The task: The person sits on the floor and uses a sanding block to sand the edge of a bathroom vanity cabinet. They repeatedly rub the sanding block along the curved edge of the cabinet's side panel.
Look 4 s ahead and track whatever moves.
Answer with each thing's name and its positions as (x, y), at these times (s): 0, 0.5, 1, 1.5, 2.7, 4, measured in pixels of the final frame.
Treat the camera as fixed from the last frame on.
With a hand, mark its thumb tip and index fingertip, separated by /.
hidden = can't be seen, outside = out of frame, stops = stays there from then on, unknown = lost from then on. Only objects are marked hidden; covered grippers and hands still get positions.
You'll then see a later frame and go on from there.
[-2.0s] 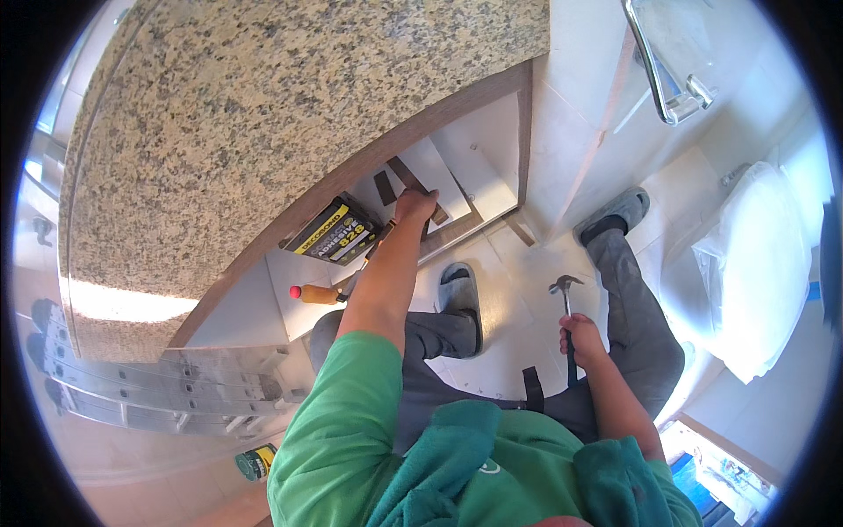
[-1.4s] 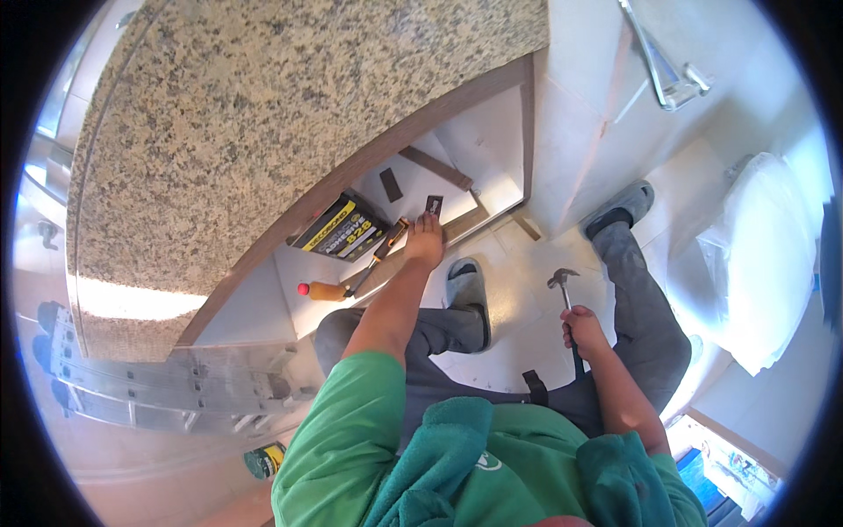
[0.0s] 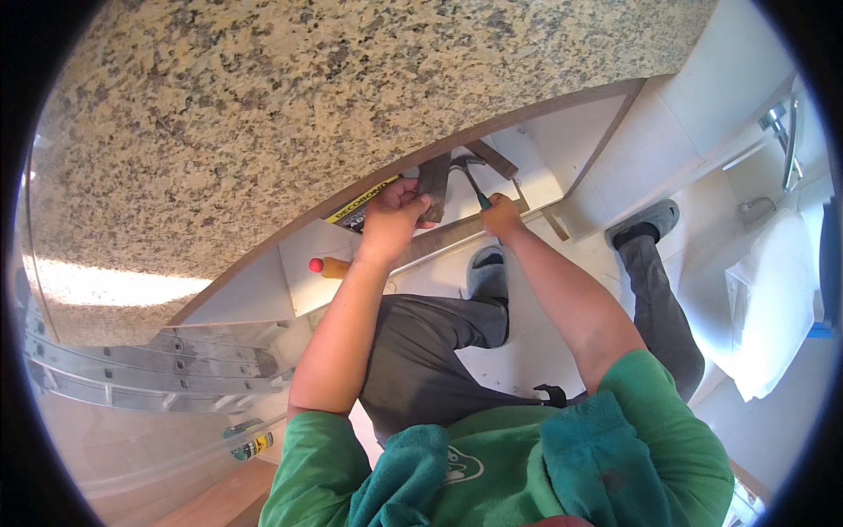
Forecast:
flat metal MaxSell blade: (432, 187) (483, 232) (609, 305) (600, 308) (580, 312) (582, 315)
left hand: (429, 197)/(422, 184) (478, 242)/(480, 228) (635, 515)/(609, 498) unknown
right hand: (483, 213)/(485, 211) (503, 222)/(479, 226) (625, 294)/(600, 291) (606, 295)/(598, 302) (592, 305)/(586, 302) (592, 307)/(586, 305)

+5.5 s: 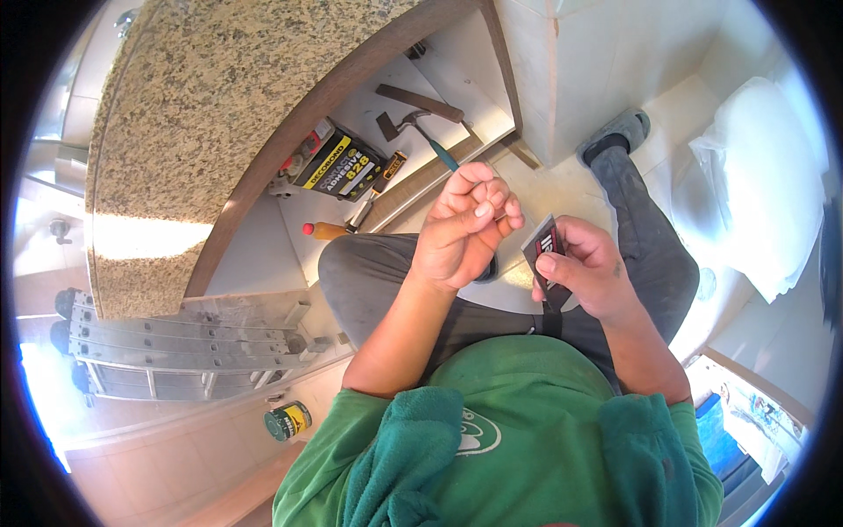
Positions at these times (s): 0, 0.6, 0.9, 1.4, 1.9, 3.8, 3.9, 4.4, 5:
flat metal MaxSell blade: (548, 262) (548, 268) (549, 270) (546, 271) (544, 278) (549, 281) (549, 283) (558, 268) (567, 263)
left hand: (486, 208)/(485, 173) (488, 235)/(484, 166) (478, 247)/(479, 165) (484, 249)/(483, 168) (523, 235)/(507, 175) (517, 231)/(507, 182) (517, 231)/(507, 183) (517, 230)/(513, 184) (523, 241)/(528, 195)
right hand: (540, 258)/(540, 260) (539, 266)/(537, 264) (541, 264)/(537, 264) (536, 269)/(536, 269) (533, 287)/(530, 279) (533, 265)/(533, 278) (532, 267)/(532, 278) (533, 276)/(550, 280) (547, 289)/(558, 270)

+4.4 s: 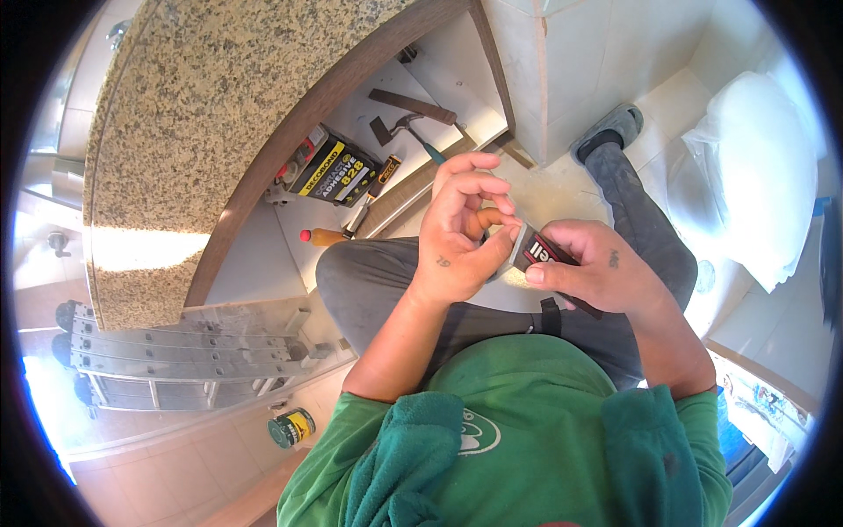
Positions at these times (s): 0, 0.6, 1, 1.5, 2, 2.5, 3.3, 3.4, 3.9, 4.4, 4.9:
flat metal MaxSell blade: (553, 266) (562, 261) (567, 256) (550, 258) (552, 259) (552, 261) (555, 260) (555, 260) (561, 249) (568, 241) (555, 254)
left hand: (511, 230)/(505, 184) (517, 240)/(520, 194) (503, 226)/(485, 172) (509, 220)/(484, 173) (510, 222)/(486, 175) (512, 224)/(489, 179) (510, 223)/(491, 179) (510, 223)/(492, 179) (514, 228)/(499, 183) (488, 217)/(483, 180) (484, 212)/(478, 180)
right hand: (529, 275)/(545, 278) (543, 288)/(553, 268) (543, 278)/(563, 268) (529, 268)/(549, 272) (529, 265)/(541, 269) (530, 267)/(541, 272) (530, 254)/(537, 268) (531, 257)/(542, 269) (539, 272)/(560, 260) (547, 267)/(572, 252) (532, 278)/(559, 262)

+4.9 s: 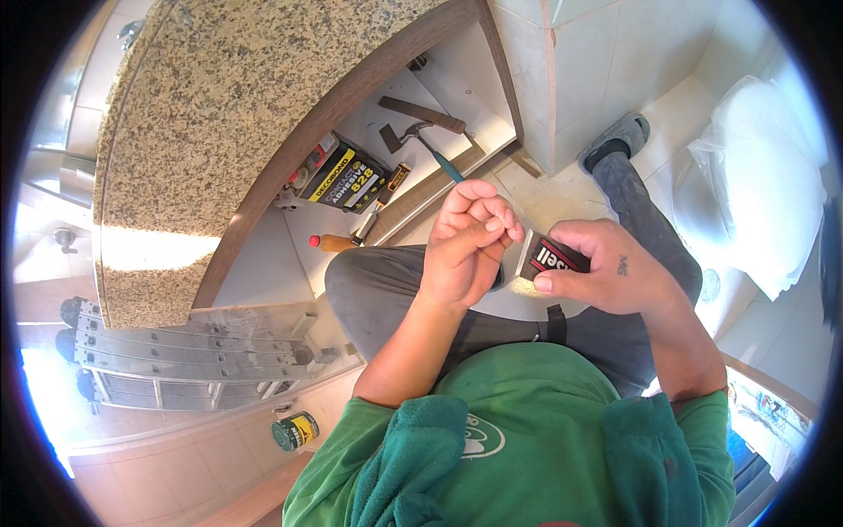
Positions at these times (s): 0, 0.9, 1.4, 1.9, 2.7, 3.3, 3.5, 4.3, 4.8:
flat metal MaxSell blade: (562, 263) (582, 260) (583, 263) (581, 249) (571, 256) (588, 245) stops
left hand: (493, 222)/(488, 191) (499, 247)/(490, 180) (492, 250)/(490, 189) (528, 248)/(533, 235) (541, 229)/(540, 227) (548, 252)/(548, 241) (550, 256)/(553, 245) (554, 269)/(554, 261) (553, 272)/(553, 261)
right hand: (540, 287)/(565, 272) (558, 274)/(576, 272) (560, 278)/(575, 275) (564, 265)/(571, 260) (557, 276)/(573, 259) (572, 244)/(576, 253) (568, 249)/(580, 258) (565, 257)/(584, 261) (564, 255)/(586, 262)

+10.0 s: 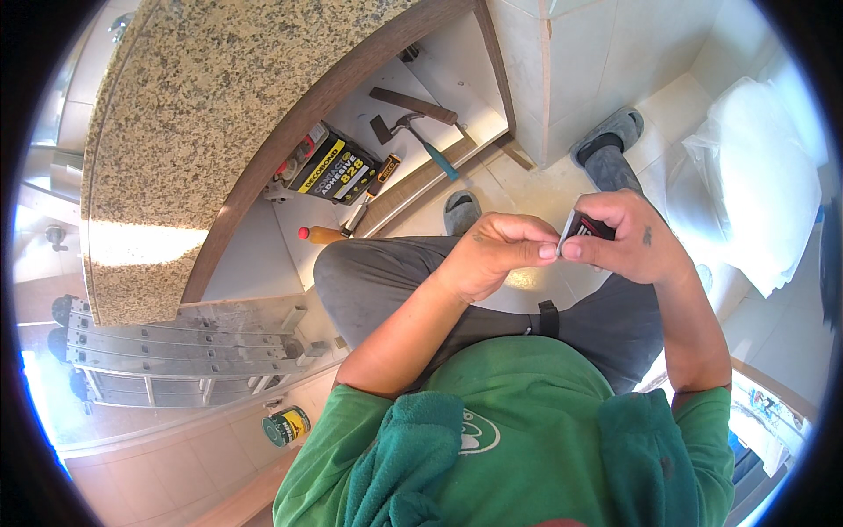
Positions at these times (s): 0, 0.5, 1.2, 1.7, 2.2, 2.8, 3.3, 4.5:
flat metal MaxSell blade: (587, 237) (589, 238) (602, 238) (600, 233) (621, 231) (585, 233) (535, 242) (577, 243)
left hand: (549, 251)/(559, 246) (550, 250)/(556, 244) (484, 181)/(482, 220) (482, 180)/(481, 219) (491, 198)/(478, 234) (571, 246)/(562, 225) (552, 230)/(569, 234) (595, 275)/(578, 215)
right hand: (563, 252)/(586, 246) (562, 242)/(576, 249) (603, 209)/(594, 229) (605, 189)/(596, 214) (649, 174)/(625, 210) (597, 198)/(578, 196) (645, 194)/(637, 166) (618, 204)/(635, 186)

